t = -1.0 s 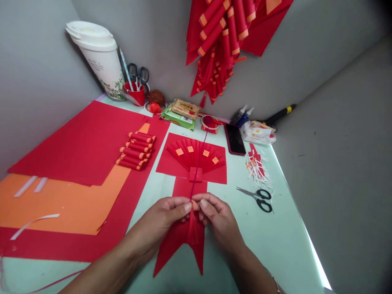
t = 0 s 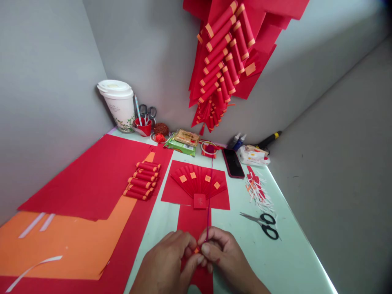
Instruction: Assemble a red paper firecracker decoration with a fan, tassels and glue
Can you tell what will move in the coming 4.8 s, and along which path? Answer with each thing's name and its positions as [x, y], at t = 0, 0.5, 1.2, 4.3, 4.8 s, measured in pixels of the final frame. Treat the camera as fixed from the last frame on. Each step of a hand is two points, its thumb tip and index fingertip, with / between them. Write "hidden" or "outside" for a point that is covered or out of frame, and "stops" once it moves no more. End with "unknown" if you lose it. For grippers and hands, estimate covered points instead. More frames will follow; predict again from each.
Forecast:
red tassel with cord: [197, 256] [216, 250] [259, 174] [212, 158] [212, 158]
left hand: [194, 255]/[192, 263] [204, 255]/[199, 233] [200, 276]/[201, 263] unknown
right hand: [200, 248]/[198, 249] [215, 219]/[214, 227] [252, 151]/[251, 157] [218, 226]/[214, 230] [216, 226]/[211, 229]

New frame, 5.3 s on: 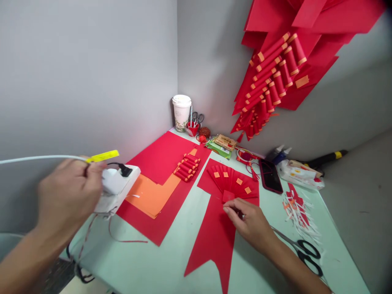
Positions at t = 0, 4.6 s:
white power strip: [116, 191] [117, 199]
white charger with cable: [111, 181] [117, 190]
right hand: [228, 208]/[223, 212] [136, 186]/[137, 182]

